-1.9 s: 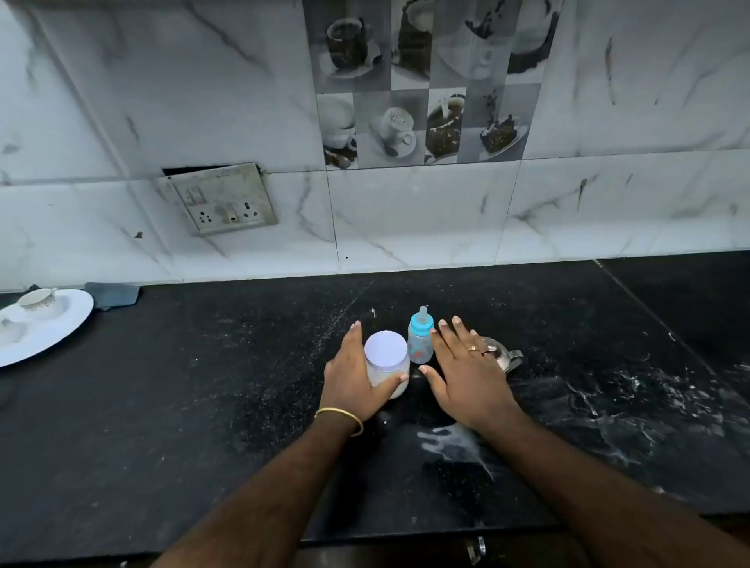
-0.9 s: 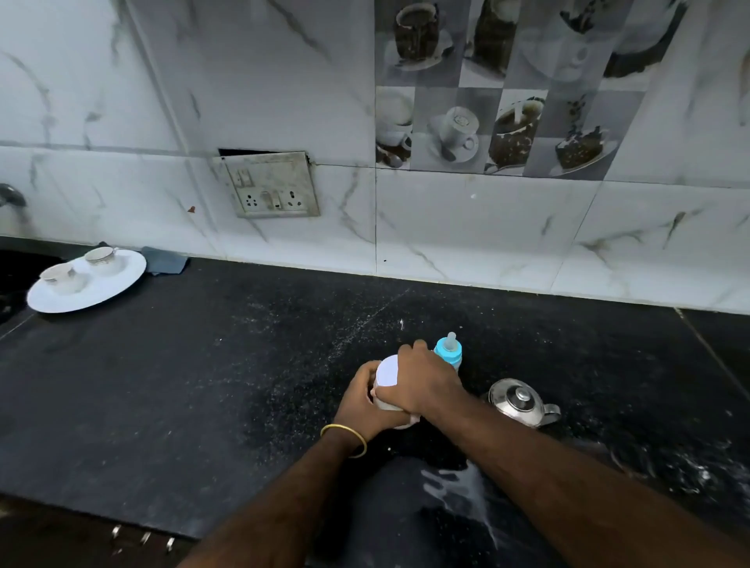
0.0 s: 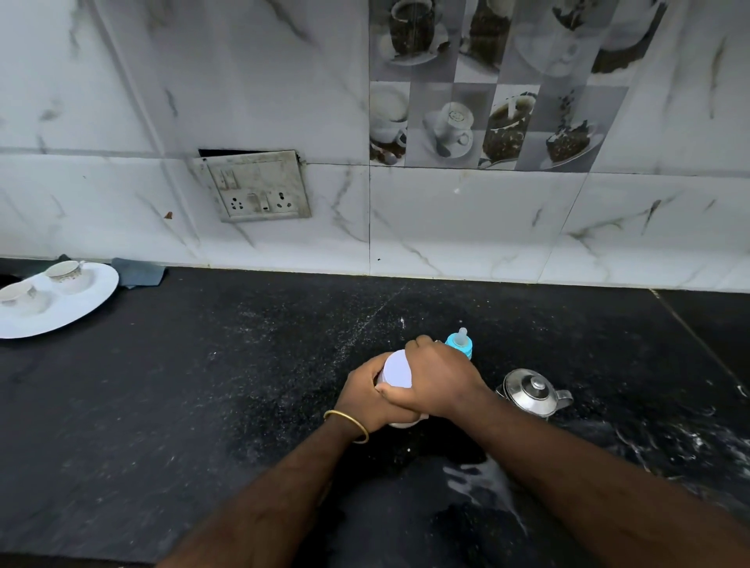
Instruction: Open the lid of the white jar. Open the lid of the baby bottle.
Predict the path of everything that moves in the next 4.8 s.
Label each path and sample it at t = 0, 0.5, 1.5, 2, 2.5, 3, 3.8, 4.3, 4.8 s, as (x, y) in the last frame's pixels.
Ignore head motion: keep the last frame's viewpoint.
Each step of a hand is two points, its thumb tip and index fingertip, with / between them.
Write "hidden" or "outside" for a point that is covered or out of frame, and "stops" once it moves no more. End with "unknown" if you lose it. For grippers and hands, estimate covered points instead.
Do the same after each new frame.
white powder jar: (402, 406) (394, 409) (387, 416) (382, 413) (368, 400) (365, 399) (367, 399) (373, 393) (373, 393)
lavender jar lid: (401, 371) (396, 374) (386, 393) (380, 387) (422, 378) (412, 413) (413, 420) (421, 420) (421, 420)
left hand: (417, 419)/(410, 363) (413, 421)/(399, 365) (407, 427)/(390, 379) (402, 425)/(386, 379) (381, 425)/(369, 377) (378, 424)/(365, 375) (380, 429)/(368, 377) (390, 301)/(396, 290) (456, 380)/(428, 347)
right hand: (378, 381)/(408, 359) (381, 399)/(398, 357) (400, 419)/(370, 379) (396, 417)/(369, 373) (415, 400)/(425, 361) (405, 438)/(418, 378) (410, 452)/(417, 381) (457, 308)/(466, 289) (446, 351)/(464, 336)

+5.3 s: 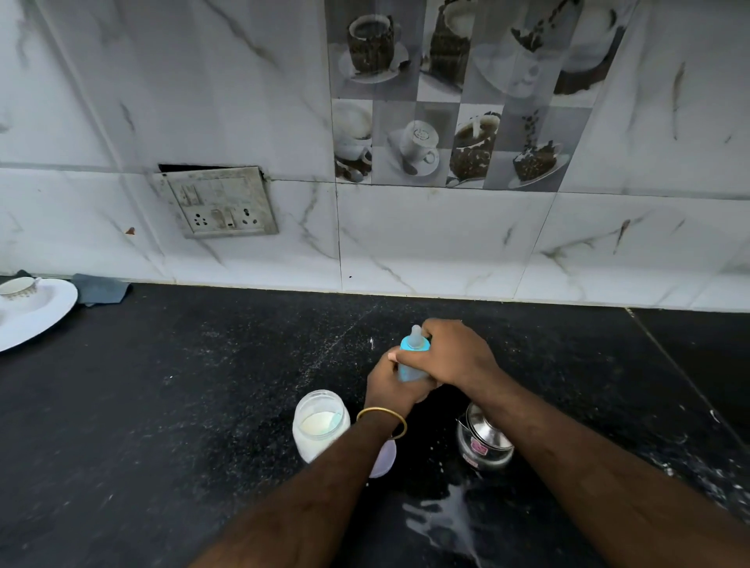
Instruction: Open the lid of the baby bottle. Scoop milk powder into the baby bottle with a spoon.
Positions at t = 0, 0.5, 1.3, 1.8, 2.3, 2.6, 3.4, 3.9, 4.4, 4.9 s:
clear baby bottle: (411, 370) (408, 384) (409, 389) (409, 391) (389, 375) (385, 368) (355, 353) (272, 366) (258, 410) (266, 408)
blue bottle cap with nipple: (415, 344) (410, 349) (409, 358) (421, 354) (426, 372) (417, 395) (414, 401) (393, 406) stops
small mint measuring spoon: (334, 420) (334, 420) (334, 420) (334, 420) (334, 420) (334, 420) (334, 420) (334, 420) (324, 421) (314, 421)
left hand: (439, 384)/(420, 360) (431, 392)/(417, 367) (434, 401)/(419, 373) (434, 409)/(417, 377) (412, 393)/(396, 357) (405, 390)/(391, 351) (381, 372)/(364, 333) (308, 380)/(286, 346) (290, 427)/(273, 390) (295, 424)/(278, 386)
right hand: (393, 353)/(426, 349) (399, 369)/(407, 348) (400, 380)/(406, 344) (438, 373)/(404, 350) (425, 397)/(418, 358) (429, 411)/(409, 385) (426, 420)/(402, 373) (325, 394)/(325, 388) (328, 421)/(333, 400) (321, 412)/(321, 401)

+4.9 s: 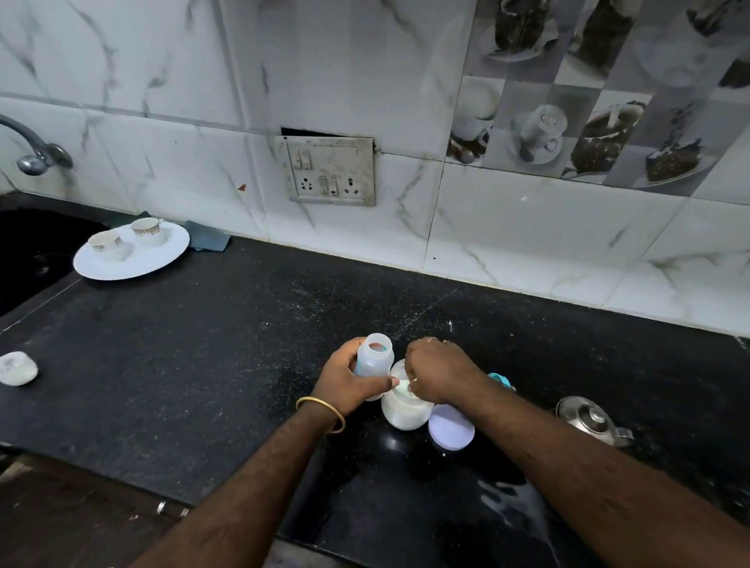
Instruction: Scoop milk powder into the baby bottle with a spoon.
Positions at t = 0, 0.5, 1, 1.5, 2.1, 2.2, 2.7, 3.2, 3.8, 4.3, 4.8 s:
clear baby bottle: (374, 363) (373, 362) (372, 361) (373, 361) (374, 358) (373, 358) (375, 358) (373, 359) (376, 334) (409, 327) (417, 330)
small mint measuring spoon: (407, 385) (409, 384) (417, 377) (422, 381) (423, 372) (426, 376) (424, 377) (425, 377) (435, 342) (440, 294) (438, 306)
left hand: (394, 384)/(379, 346) (394, 383)/(380, 347) (396, 382)/(379, 346) (398, 382)/(382, 346) (398, 379)/(382, 343) (397, 379)/(382, 344) (397, 379)/(383, 343) (396, 381)/(381, 344) (400, 355)/(379, 316) (429, 352)/(406, 316) (438, 353)/(413, 318)
right hand: (414, 378)/(413, 369) (409, 384)/(421, 387) (429, 373)/(435, 377) (440, 376)/(444, 383) (443, 374)/(445, 381) (444, 376)/(446, 384) (445, 379)/(445, 386) (446, 382)/(448, 389) (457, 348)/(451, 358) (464, 300)/(463, 310) (463, 318)/(463, 317)

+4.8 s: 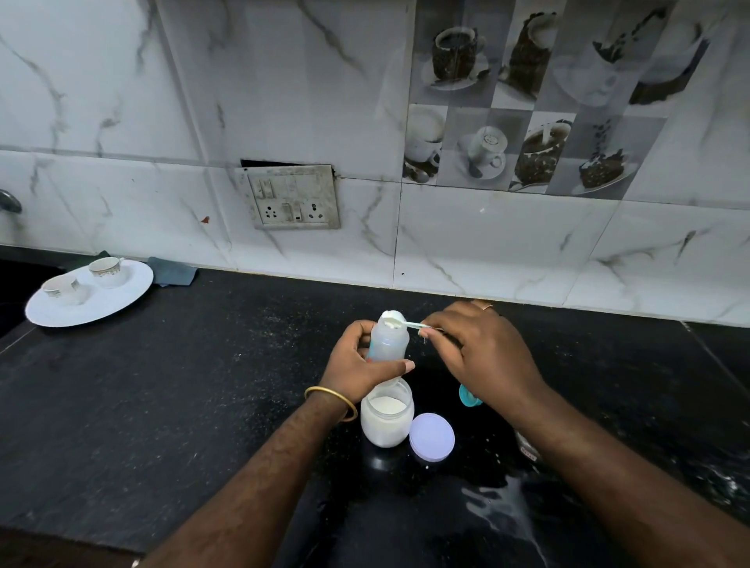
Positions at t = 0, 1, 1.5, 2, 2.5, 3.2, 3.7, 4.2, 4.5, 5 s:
clear baby bottle: (388, 347) (389, 347) (390, 347) (390, 347) (390, 347) (391, 346) (368, 345) (362, 350) (365, 349) (448, 332)
small mint measuring spoon: (403, 322) (403, 322) (404, 321) (406, 324) (410, 311) (416, 308) (409, 355) (391, 392) stops
left hand: (410, 367)/(383, 335) (414, 367)/(387, 335) (413, 370)/(385, 338) (412, 370)/(385, 338) (414, 367)/(387, 334) (413, 369)/(388, 335) (390, 368)/(365, 338) (382, 373)/(357, 342) (387, 371)/(362, 340) (470, 350)/(446, 312)
right hand: (427, 330)/(428, 330) (430, 333)/(432, 332) (431, 333)/(434, 335) (430, 332)/(427, 336) (438, 318)/(434, 321) (441, 320)/(437, 324) (435, 359)/(428, 361) (399, 388)/(397, 391) (392, 396)/(390, 393) (453, 362)/(457, 354)

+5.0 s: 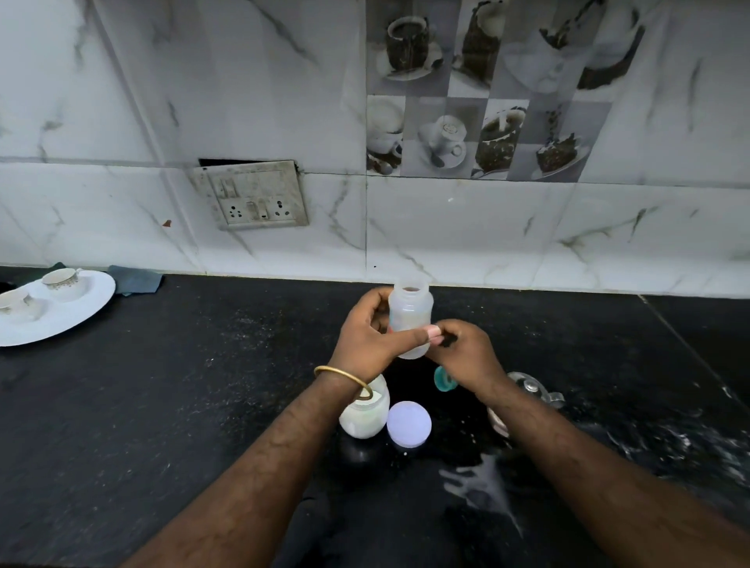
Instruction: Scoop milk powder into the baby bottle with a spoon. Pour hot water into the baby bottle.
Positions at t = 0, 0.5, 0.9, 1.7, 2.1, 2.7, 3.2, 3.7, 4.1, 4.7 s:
clear baby bottle: (410, 319) (464, 394) (462, 409) (464, 406) (464, 405) (462, 400) (465, 389) (463, 376) stops
small steel kettle: (521, 403) (521, 403) (521, 403) (521, 403) (524, 407) (528, 410) (531, 405) (530, 375) (529, 363) (532, 353)
left hand: (433, 334)/(408, 300) (478, 422)/(467, 384) (477, 433)/(464, 401) (495, 425)/(457, 389) (491, 423)/(455, 387) (483, 418)/(459, 387) (478, 406)/(460, 371) (479, 393)/(465, 358) stops
right hand: (421, 349)/(424, 340) (532, 358)/(531, 354) (559, 386)/(558, 383) (561, 387)/(554, 382) (555, 403)/(557, 412) (549, 410)/(565, 429) (559, 403)/(577, 425) (553, 352)/(581, 379) (541, 340)/(563, 360) (528, 331)/(559, 340)

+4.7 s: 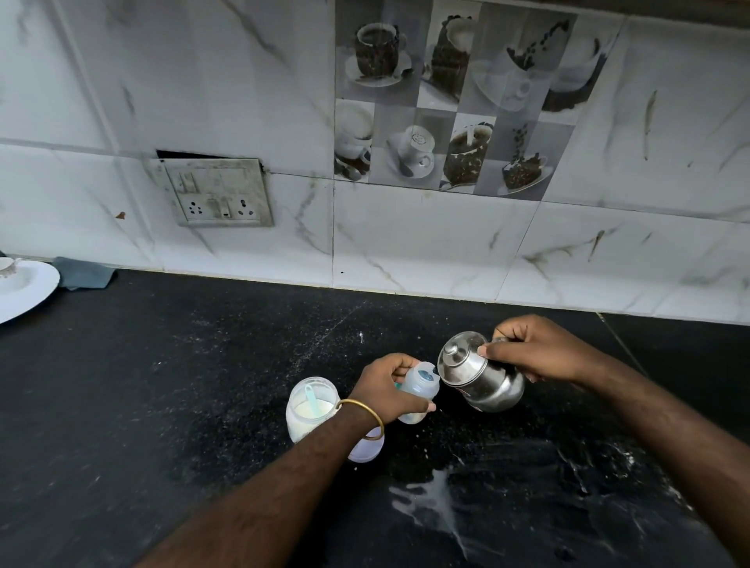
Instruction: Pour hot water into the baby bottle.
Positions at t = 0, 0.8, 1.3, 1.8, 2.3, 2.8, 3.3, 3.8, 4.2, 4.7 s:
small steel kettle: (480, 372) (484, 356) (488, 351) (492, 349) (493, 345) (493, 342) (494, 340) (496, 340) (496, 342) (494, 348)
right hand: (480, 349)/(508, 360) (476, 332)/(504, 340) (477, 327)/(504, 334) (478, 327)/(506, 330) (477, 323)/(513, 327) (477, 321)/(512, 324) (475, 320)/(508, 325) (478, 321)/(511, 324) (478, 323)/(510, 325) (478, 329)/(510, 330)

